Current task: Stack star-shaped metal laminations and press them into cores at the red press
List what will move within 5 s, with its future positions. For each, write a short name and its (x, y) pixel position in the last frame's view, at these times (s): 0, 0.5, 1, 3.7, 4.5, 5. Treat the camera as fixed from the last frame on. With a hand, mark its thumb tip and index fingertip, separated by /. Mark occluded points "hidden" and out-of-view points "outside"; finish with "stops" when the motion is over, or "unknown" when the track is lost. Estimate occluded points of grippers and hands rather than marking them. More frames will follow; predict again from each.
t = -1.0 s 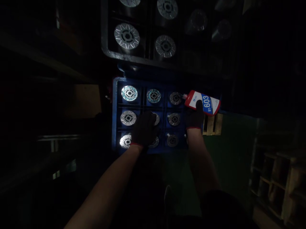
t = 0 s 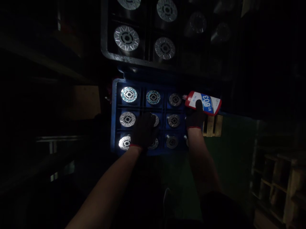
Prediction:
red and white 603 adhesive bottle: (203, 102) (205, 104) hidden (201, 111) (199, 109) (199, 105)

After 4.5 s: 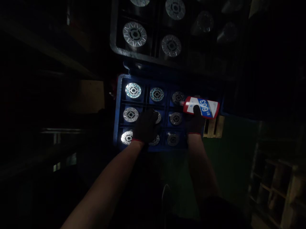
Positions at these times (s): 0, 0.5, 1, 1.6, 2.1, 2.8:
red and white 603 adhesive bottle: (201, 107) (201, 104) (201, 102) (201, 100) (203, 100) (204, 99)
right hand: (196, 104)/(199, 107) (196, 102)/(201, 103) (194, 99)/(198, 101) (194, 97)/(200, 98) (198, 98)/(203, 98) (199, 96)/(203, 96)

